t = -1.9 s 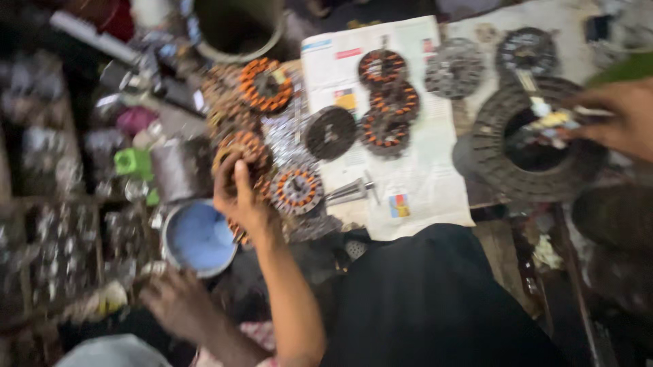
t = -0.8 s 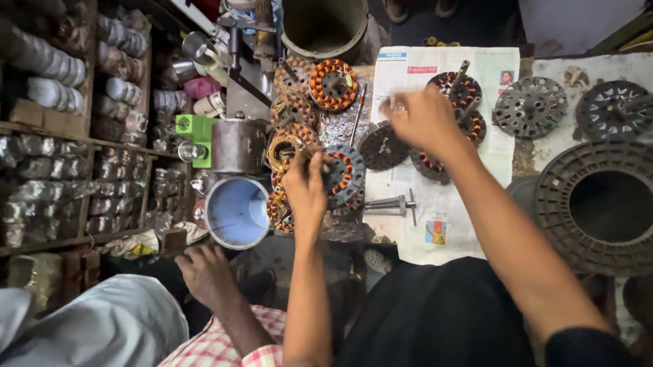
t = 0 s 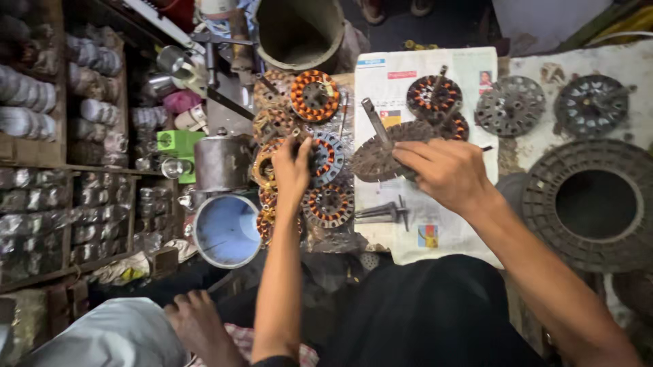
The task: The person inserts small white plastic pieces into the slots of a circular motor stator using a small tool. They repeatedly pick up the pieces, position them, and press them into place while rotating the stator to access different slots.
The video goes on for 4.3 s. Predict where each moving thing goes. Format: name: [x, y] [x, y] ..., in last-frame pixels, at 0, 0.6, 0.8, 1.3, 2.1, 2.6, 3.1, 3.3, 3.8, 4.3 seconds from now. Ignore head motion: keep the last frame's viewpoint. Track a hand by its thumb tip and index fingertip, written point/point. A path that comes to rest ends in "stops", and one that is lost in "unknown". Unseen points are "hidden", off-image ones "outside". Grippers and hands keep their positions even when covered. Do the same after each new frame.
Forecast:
dark bare slotted stator with shaft: [398, 150] [609, 246] outside [634, 226] outside [645, 234] stops
pale blue stator with copper windings: [320, 158] [345, 171] [346, 171] [340, 175] stops
thin rod tool with white tip: [480, 150] outside outside outside outside [548, 341] [466, 205] [476, 221] [479, 220] [480, 249]
left hand: [307, 140]/[301, 139] [349, 158]/[338, 152] [348, 166]/[343, 161] [348, 158]/[338, 144] [437, 215]/[438, 206] [431, 208]/[439, 199] [453, 228]/[438, 196] [457, 232]/[447, 194] [454, 234]/[448, 197] [468, 228]/[449, 193]
right hand: [423, 165]/[401, 154] outside outside outside outside [517, 347]/[510, 321] [466, 213]/[468, 186] [465, 218]/[457, 192] [466, 216]/[454, 197] [478, 247]/[473, 232]

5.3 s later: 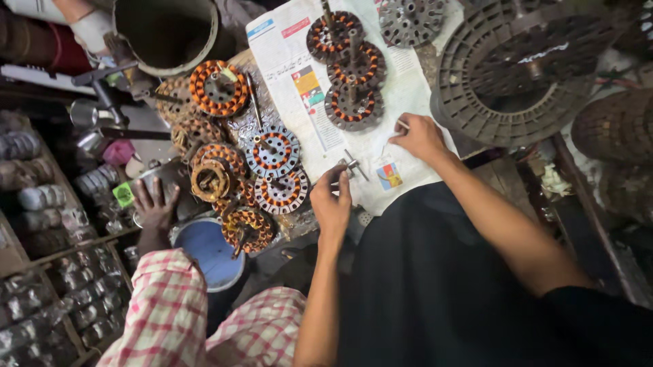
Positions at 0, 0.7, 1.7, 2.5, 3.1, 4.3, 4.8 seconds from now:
dark bare slotted stator with shaft: [537, 56] [537, 56] [537, 56] [537, 56] [543, 42] [537, 32] [527, 38]
thin rod tool with white tip: [404, 125] [420, 166] [453, 198] [517, 136] [551, 65] [592, 27] [582, 13]
small white plastic piece: hidden [410, 168] [440, 197] [506, 129] [536, 36] [531, 24] [518, 31]
left hand: [344, 172]/[343, 165] [410, 171]/[408, 163] [443, 198]/[440, 195] [509, 131]/[509, 103] [502, 42]/[508, 14] [518, 42]/[506, 4] [508, 29]/outside
right hand: [392, 140]/[400, 129] [422, 171]/[421, 147] [458, 202]/[456, 191] [515, 139]/[526, 128] [535, 45]/[553, 32] [540, 25]/[566, 3] [539, 37]/outside

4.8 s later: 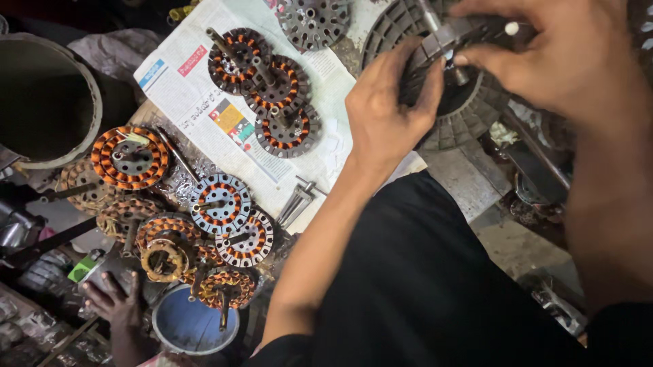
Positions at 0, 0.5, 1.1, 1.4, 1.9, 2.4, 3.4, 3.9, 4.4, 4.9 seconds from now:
dark bare slotted stator with shaft: [456, 49] [471, 69] [471, 69] [471, 69] [471, 69] [471, 69] [471, 69] [455, 64] [455, 65] [460, 64]
thin rod tool with white tip: [513, 30] [437, 214] [430, 210] [421, 182] [385, 195] [381, 217] [540, 136] [528, 103] [536, 119] [530, 113]
small white plastic piece: [448, 57] [455, 72] stops
small white plastic piece: hidden hidden hidden [374, 172] [378, 187] [376, 204] [479, 91] [466, 71] [460, 73] [465, 71]
left hand: [437, 60]/[414, 33] [349, 134]/[344, 123] [347, 113]/[347, 111] [378, 177]/[375, 164] [371, 209]/[366, 192] [370, 224]/[369, 215] [456, 125]/[444, 91] [444, 89]/[459, 55] [442, 84]/[457, 53] [445, 81]/[462, 48]
right hand: [472, 60]/[480, 13] [423, 234]/[412, 212] [425, 219]/[423, 206] [419, 194]/[411, 186] [383, 203]/[377, 191] [382, 216]/[378, 210] [493, 123]/[509, 115] [477, 85]/[497, 77] [490, 91]/[500, 80] [498, 93]/[521, 77]

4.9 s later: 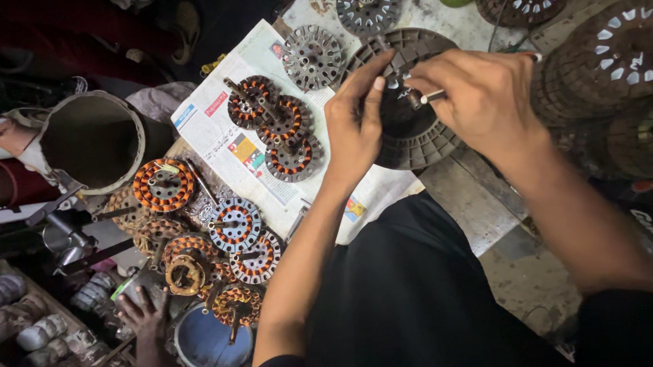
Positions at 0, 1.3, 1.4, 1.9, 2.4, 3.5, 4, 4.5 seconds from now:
dark bare slotted stator with shaft: [410, 76] [421, 85] stops
thin rod tool with white tip: [437, 96] [478, 36] [536, 61] [408, 256] [400, 196] [453, 190] [457, 190] [490, 124]
small white plastic piece: hidden hidden hidden hidden [378, 199] [444, 188] [450, 187] [433, 121]
left hand: [379, 81]/[388, 57] [381, 107]/[355, 84] [353, 146]/[344, 137] [335, 169]/[336, 165] [371, 197]/[374, 187] [448, 196]/[447, 183] [456, 202]/[457, 186] [442, 126]/[432, 101]
right hand: [412, 83]/[421, 69] [464, 70]/[478, 20] [494, 99]/[505, 59] [412, 265]/[382, 261] [397, 201]/[391, 179] [469, 190]/[472, 180] [474, 196]/[481, 179] [451, 127]/[456, 116]

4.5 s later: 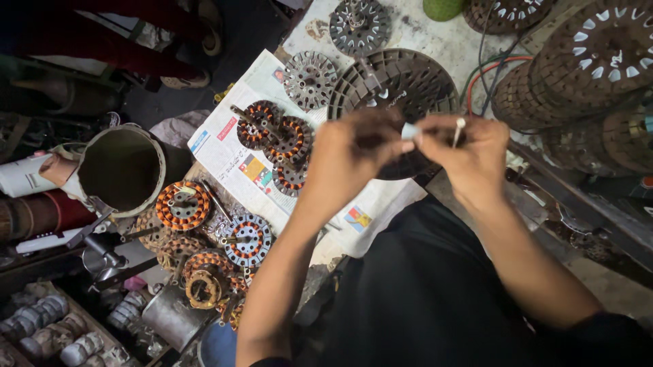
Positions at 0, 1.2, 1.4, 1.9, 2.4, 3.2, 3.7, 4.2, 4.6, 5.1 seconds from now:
thin rod tool with white tip: [458, 131] [434, 84] [427, 73] [439, 62] [551, 130] [401, 208] [417, 206] [458, 194] [460, 109] [444, 76]
small white plastic piece: [410, 131] [401, 93] stops
small white plastic piece: hidden hidden hidden hidden hidden [389, 214] [406, 209] [420, 198] [419, 106] [406, 87]
left hand: [402, 140]/[392, 118] [366, 87]/[374, 75] [370, 87]/[376, 75] [397, 93]/[370, 49] [342, 191]/[338, 183] [380, 217]/[384, 207] [406, 206]/[408, 205] [423, 201]/[423, 196] [390, 106]/[377, 80] [378, 75]/[378, 67]
right hand: [422, 137]/[425, 126] [395, 106]/[422, 62] [393, 101]/[413, 56] [404, 90]/[398, 67] [555, 135]/[527, 148] [403, 213]/[397, 198] [418, 220]/[419, 208] [429, 204]/[430, 190] [428, 115]/[432, 113] [417, 87]/[431, 86]

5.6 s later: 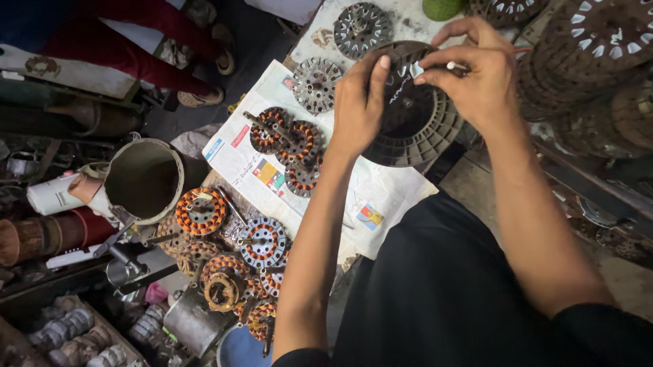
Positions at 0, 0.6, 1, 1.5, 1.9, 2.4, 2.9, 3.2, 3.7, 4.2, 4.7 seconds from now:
thin rod tool with white tip: [458, 67] [433, 88] [446, 53] [446, 51] [458, 38] [531, 89] [433, 214] [409, 208] [406, 204] [395, 208] [401, 214]
small white plastic piece: [416, 69] [411, 73] [403, 72] stops
small white plastic piece: hidden hidden hidden hidden hidden hidden hidden [402, 213] [396, 207] [387, 209] [396, 214]
left hand: [383, 60]/[382, 53] [384, 60]/[383, 53] [385, 58]/[384, 50] [405, 76]/[389, 49] [379, 94]/[367, 72] [352, 175]/[349, 170] [371, 189]/[365, 187] [397, 213]/[394, 209] [393, 214]/[390, 205] [388, 211]/[389, 207] [394, 216]/[397, 213]
right hand: [421, 81]/[428, 64] [419, 81]/[419, 67] [415, 75]/[426, 29] [421, 73]/[418, 42] [421, 73]/[426, 48] [533, 95]/[530, 84] [442, 216]/[434, 208] [414, 215]/[406, 208] [407, 210]/[401, 202] [399, 208]/[398, 202] [406, 216]/[403, 208]

